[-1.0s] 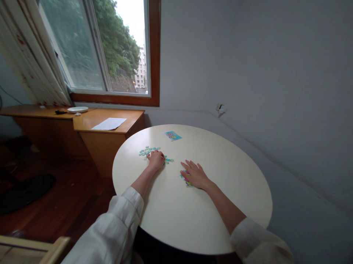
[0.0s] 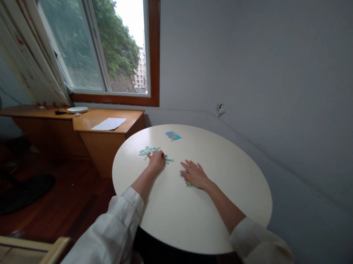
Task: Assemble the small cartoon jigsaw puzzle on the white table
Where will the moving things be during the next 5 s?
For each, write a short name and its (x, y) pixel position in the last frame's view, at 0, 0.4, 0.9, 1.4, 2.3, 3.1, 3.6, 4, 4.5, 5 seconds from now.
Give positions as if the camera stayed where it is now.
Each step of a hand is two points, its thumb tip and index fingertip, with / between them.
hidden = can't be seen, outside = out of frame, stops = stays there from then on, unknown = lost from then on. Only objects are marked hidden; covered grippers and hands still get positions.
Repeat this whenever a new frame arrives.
turquoise jigsaw piece: (165, 155) (167, 154) (171, 154) (181, 162) (183, 167) (182, 167) (182, 167) (184, 167) (189, 166) (189, 166)
left hand: (163, 158)/(164, 157) (164, 156)/(164, 156) (170, 155)/(168, 156) (179, 163)/(174, 164) (181, 168)/(176, 168) (181, 168)/(175, 169) (181, 169)/(175, 169) (182, 167)/(176, 169) (179, 163)/(175, 166) (180, 164)/(176, 168)

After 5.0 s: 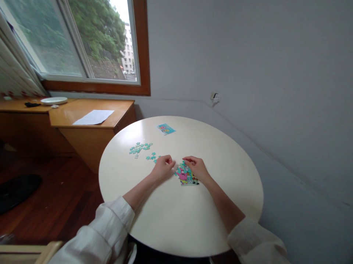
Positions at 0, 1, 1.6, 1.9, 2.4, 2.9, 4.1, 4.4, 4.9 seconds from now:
turquoise jigsaw piece: (184, 163) (180, 169) (178, 175) (178, 175) (178, 177) (179, 180) (179, 159) stops
left hand: (174, 162)/(170, 166) (173, 163)/(172, 164) (173, 163)/(173, 165) (175, 165)/(175, 166) (176, 171)/(178, 174) (176, 184)/(179, 186) (174, 166)/(178, 168) (174, 166)/(183, 162) (176, 167)/(184, 164)
right hand: (185, 161)/(182, 161) (183, 167)/(179, 167) (179, 175)/(178, 177) (178, 176)/(178, 180) (179, 176)/(181, 180) (178, 177)/(178, 179) (181, 157)/(181, 160) (180, 157)/(179, 160) (180, 159)/(178, 160)

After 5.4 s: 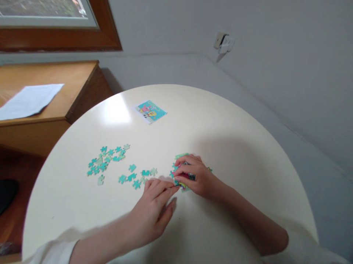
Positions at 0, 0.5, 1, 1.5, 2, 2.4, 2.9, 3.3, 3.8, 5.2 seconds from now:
left hand: (173, 201)/(185, 188) (172, 199)/(184, 187) (171, 200)/(185, 185) (170, 198)/(183, 186) (170, 197)/(180, 188) (169, 197)/(180, 187) (170, 201)/(183, 187) (171, 200)/(184, 190) (166, 200)/(182, 195) (160, 191)/(170, 189)
right hand: (175, 177)/(174, 178) (175, 175)/(175, 178) (174, 174)/(174, 178) (175, 174)/(175, 176) (181, 165)/(179, 166) (184, 162)/(182, 161) (199, 148)/(194, 147) (176, 171)/(175, 152) (175, 173)/(176, 148) (176, 175)/(173, 156)

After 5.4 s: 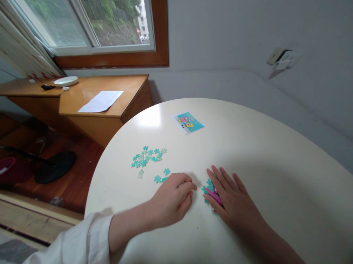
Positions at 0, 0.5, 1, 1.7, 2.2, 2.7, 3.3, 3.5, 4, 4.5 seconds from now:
turquoise jigsaw piece: hidden hidden hidden hidden hidden hidden hidden (145, 154) (150, 156) (169, 163)
left hand: (189, 193)/(198, 193) (144, 152)/(148, 151) (137, 156)/(137, 151) (138, 156)/(139, 154) (137, 156)/(139, 156) (137, 157)/(139, 155) (142, 153)/(146, 151) (145, 152)/(145, 152) (150, 153)/(147, 154) (167, 160)/(163, 160)

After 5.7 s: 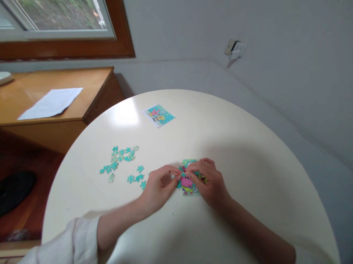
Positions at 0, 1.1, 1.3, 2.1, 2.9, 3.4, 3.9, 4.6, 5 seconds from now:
partly assembled cartoon puzzle: (194, 178) (194, 178) (192, 176) (185, 169) stops
turquoise jigsaw piece: (183, 175) (206, 156) (205, 157) (202, 162) (200, 167) stops
left hand: (179, 175)/(181, 177) (192, 214)/(201, 194) (192, 212)/(200, 194) (186, 197)/(189, 185) stops
right hand: (189, 170)/(188, 175) (206, 151)/(201, 151) (206, 152)/(200, 152) (202, 156)/(197, 158) (198, 162)/(196, 166) (197, 163)/(195, 166) (197, 165)/(195, 166) (197, 164)/(197, 166) (200, 159)/(202, 158)

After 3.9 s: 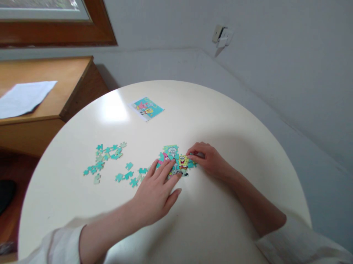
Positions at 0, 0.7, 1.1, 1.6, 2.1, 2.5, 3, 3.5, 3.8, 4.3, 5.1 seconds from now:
left hand: (178, 190)/(180, 176) (178, 189)/(180, 176) (178, 190)/(180, 176) (179, 190)/(180, 175) (172, 180)/(175, 165) (124, 141)/(124, 133) (124, 141)/(127, 137) (146, 160)/(146, 162) (152, 164)/(149, 166) (155, 170)/(151, 164) (153, 171)/(154, 165)
right hand: (188, 156)/(187, 158) (188, 156)/(188, 157) (191, 151)/(193, 149) (193, 148)/(194, 149) (192, 150)/(194, 150) stops

